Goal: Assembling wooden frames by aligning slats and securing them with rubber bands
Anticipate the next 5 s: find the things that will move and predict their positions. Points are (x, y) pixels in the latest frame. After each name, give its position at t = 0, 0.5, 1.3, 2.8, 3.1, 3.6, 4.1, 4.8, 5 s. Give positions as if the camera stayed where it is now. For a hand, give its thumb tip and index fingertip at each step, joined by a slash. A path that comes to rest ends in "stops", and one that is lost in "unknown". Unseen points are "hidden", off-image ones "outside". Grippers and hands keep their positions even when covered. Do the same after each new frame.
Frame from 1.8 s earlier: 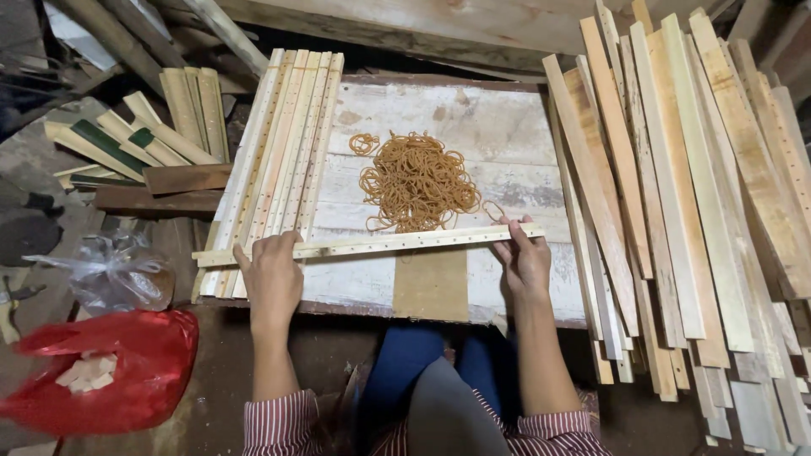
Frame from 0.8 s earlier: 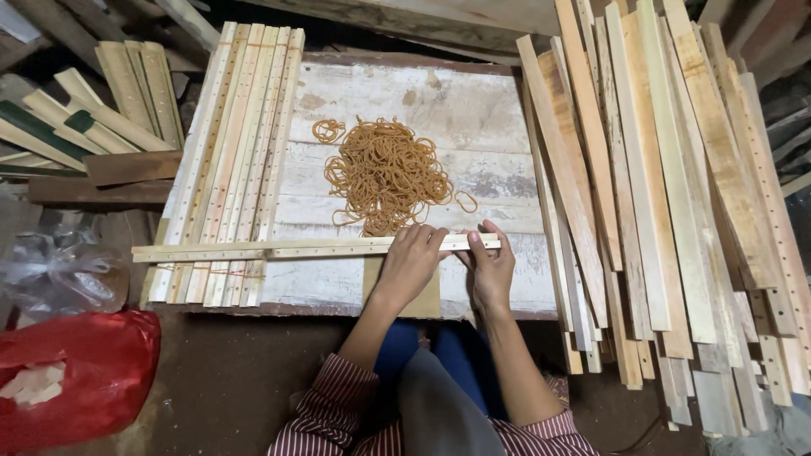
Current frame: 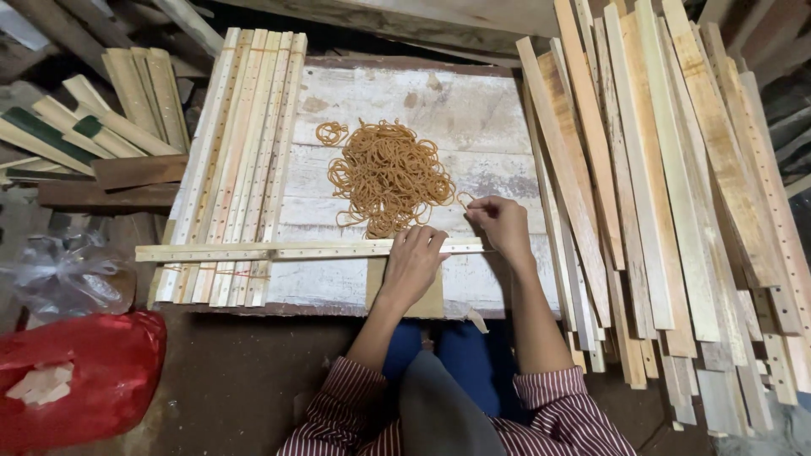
pale drilled wooden slat pair: (319, 250) (318, 248) (321, 252) (334, 256) (336, 263) (332, 266) (317, 268) (479, 154) (500, 195)
tan rubber band: (466, 201) (492, 216) (500, 243) (485, 261) (492, 262) (477, 270) (472, 279) (325, 259) (283, 253)
left hand: (447, 256)/(444, 237) (447, 255)/(443, 236) (449, 257)/(444, 238) (462, 264)/(466, 237) (465, 274)/(472, 249) (466, 284)/(460, 266) (449, 296)/(433, 308) (462, 267)/(448, 242) (426, 276)/(423, 252)
right hand: (465, 215)/(468, 204) (495, 223)/(504, 223) (523, 245)/(520, 239) (521, 272)/(516, 272) (519, 264)/(506, 240) (479, 288)/(474, 261) (461, 293)/(459, 268) (478, 234)/(462, 226) (494, 196)/(488, 184)

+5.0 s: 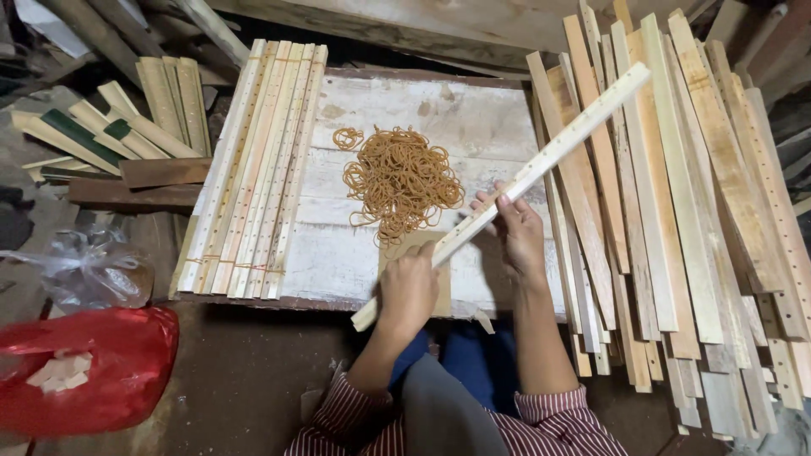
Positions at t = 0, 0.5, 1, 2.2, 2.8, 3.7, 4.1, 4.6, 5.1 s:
pale drilled wooden slat pair: (507, 196) (342, 229) (326, 238) (339, 238) (364, 234) (364, 248) (364, 251) (354, 227) (368, 180)
tan rubber band: (298, 248) (201, 232) (198, 233) (209, 236) (218, 235) (229, 241) (231, 241) (241, 175) (323, 60)
tan rubber band: hidden hidden hidden (526, 209) (483, 244) (512, 253) (499, 258) (493, 292) (403, 273)
left hand: (434, 274)/(432, 250) (262, 235)/(275, 226) (441, 255)/(433, 231) (452, 250)/(444, 229) (478, 247)/(473, 218) (485, 268)/(494, 241) (485, 274)/(475, 250) (473, 300)/(475, 281) (385, 259)/(396, 226)
right hand: (501, 197)/(496, 186) (511, 221)/(512, 217) (493, 232)/(497, 226) (524, 207)/(533, 204) (454, 278)/(459, 274) (516, 251)/(524, 231) (491, 278)/(489, 243) (486, 299)/(470, 281) (404, 277)/(403, 259)

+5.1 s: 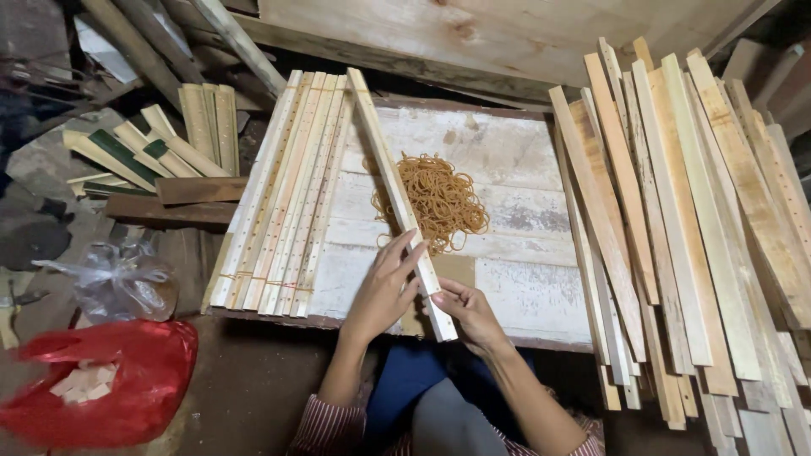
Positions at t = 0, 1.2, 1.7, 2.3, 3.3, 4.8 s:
pale drilled wooden slat pair: (399, 203) (343, 169) (340, 193) stops
tan wooden slat: (598, 220) (598, 220) (598, 220) (600, 195) (549, 198) (535, 217)
tan rubber band: (433, 294) hidden (320, 275) stops
left hand: (416, 280)/(428, 247) (329, 289)/(318, 266) (465, 299)/(471, 270) (617, 272)/(595, 251) (563, 255)/(546, 242) (620, 247)/(604, 229)
right hand: (432, 298)/(430, 280) (330, 276)/(338, 249) (465, 289)/(461, 276) (619, 303)/(623, 289) (554, 295)/(562, 273) (637, 304)/(644, 291)

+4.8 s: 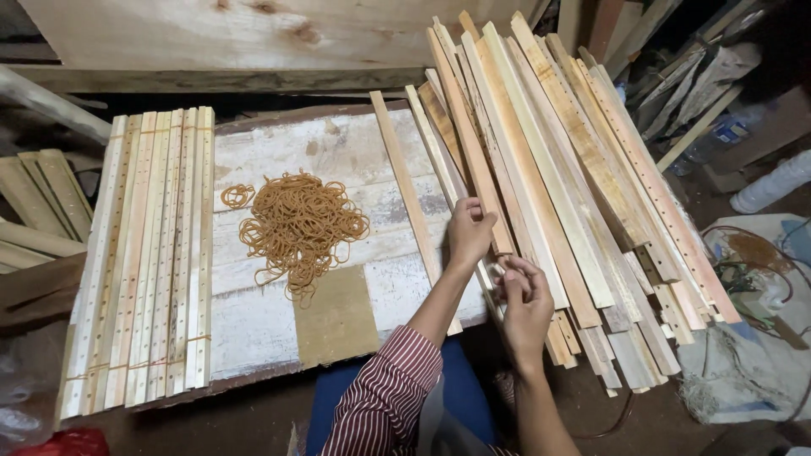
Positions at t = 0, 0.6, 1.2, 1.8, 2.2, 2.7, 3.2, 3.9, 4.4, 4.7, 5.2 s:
tan wooden slat: (414, 209) (416, 208) (410, 216) (405, 207) (386, 200) (261, 282) (256, 299) (256, 306) stops
peach wooden slat: (471, 146) (444, 170) (413, 200) (409, 198) (378, 198) (253, 279) (251, 294) (251, 301) (245, 306) stops
tan rubber band: hidden hidden hidden hidden hidden hidden hidden hidden hidden (352, 227) (383, 210)
left hand: (494, 216)/(479, 203) (465, 279)/(455, 260) (434, 295)/(426, 271) (436, 300)/(417, 272) (322, 344)/(319, 301) (121, 344)/(129, 328) (358, 279)/(342, 247) (376, 285)/(371, 264) stops
right hand: (507, 272)/(511, 257) (453, 238)/(472, 217) (419, 246)/(436, 226) (409, 244)/(419, 229) (368, 217)/(378, 204) (393, 220)/(408, 210) (380, 243)/(429, 235) (384, 262)/(419, 247) (378, 234)/(379, 227) (352, 230)/(356, 230) (378, 202)/(386, 198)

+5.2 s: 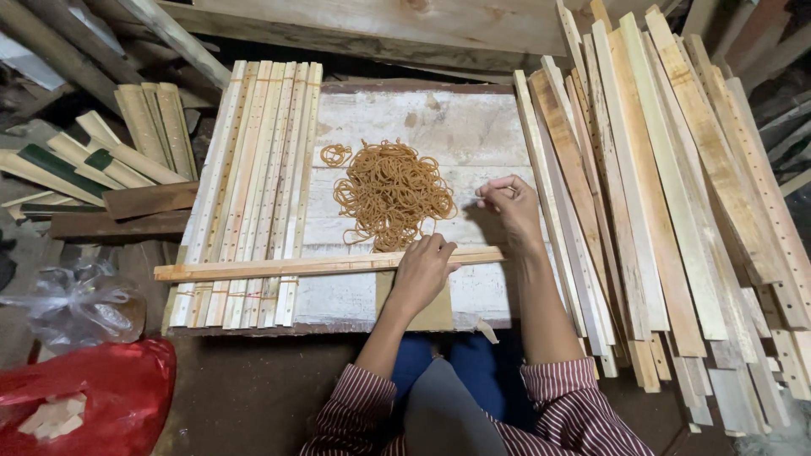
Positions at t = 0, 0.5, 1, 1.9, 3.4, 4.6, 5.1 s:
tan wooden slat: (333, 266) (336, 268) (353, 272) (354, 277) (343, 289) (414, 174) (462, 244)
peach wooden slat: (333, 261) (336, 263) (353, 265) (354, 272) (342, 283) (420, 171) (462, 239)
tan rubber band: (483, 198) (518, 253) (475, 269) (495, 274) (491, 301) hidden (325, 301)
left hand: (456, 268)/(452, 249) (459, 274)/(456, 253) (471, 274)/(473, 250) (474, 289)/(477, 257) (475, 317)/(465, 299) (456, 249)/(440, 235) (394, 280)/(399, 260)
right hand: (480, 189)/(488, 186) (506, 260)/(517, 239) (453, 311)/(456, 289) (505, 275)/(508, 261) (485, 318)/(490, 301) (449, 298)/(439, 292) (535, 206)/(532, 194)

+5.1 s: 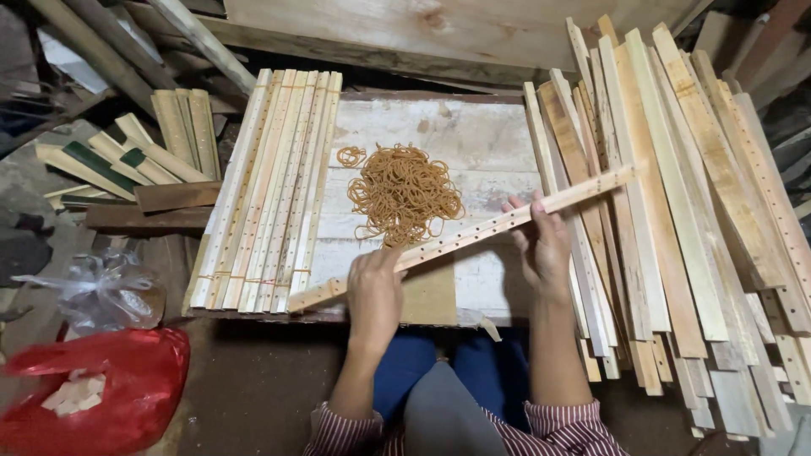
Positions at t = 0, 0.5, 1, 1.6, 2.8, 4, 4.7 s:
tan wooden slat: (466, 239) (354, 253) (345, 255) (348, 256) (355, 256) (363, 264) (352, 269)
peach wooden slat: (466, 234) (354, 246) (345, 251) (348, 250) (356, 250) (363, 258) (352, 264)
tan rubber band: (333, 288) (227, 245) (223, 246) (221, 248) (224, 244) (232, 251) (241, 243)
tan rubber band: hidden hidden hidden (424, 186) (498, 259) (503, 269) (487, 287)
left hand: (400, 270)/(405, 251) (288, 261)/(298, 245) (466, 271)/(459, 249) (457, 269)/(448, 257) (474, 271)/(462, 249) (483, 282)/(480, 255) (483, 299)/(484, 285)
right hand: (538, 205)/(536, 195) (499, 245)/(509, 238) (491, 249)/(504, 238) (421, 187)/(422, 187) (483, 276)/(484, 240) (515, 287)/(515, 256) (485, 307)/(492, 294)

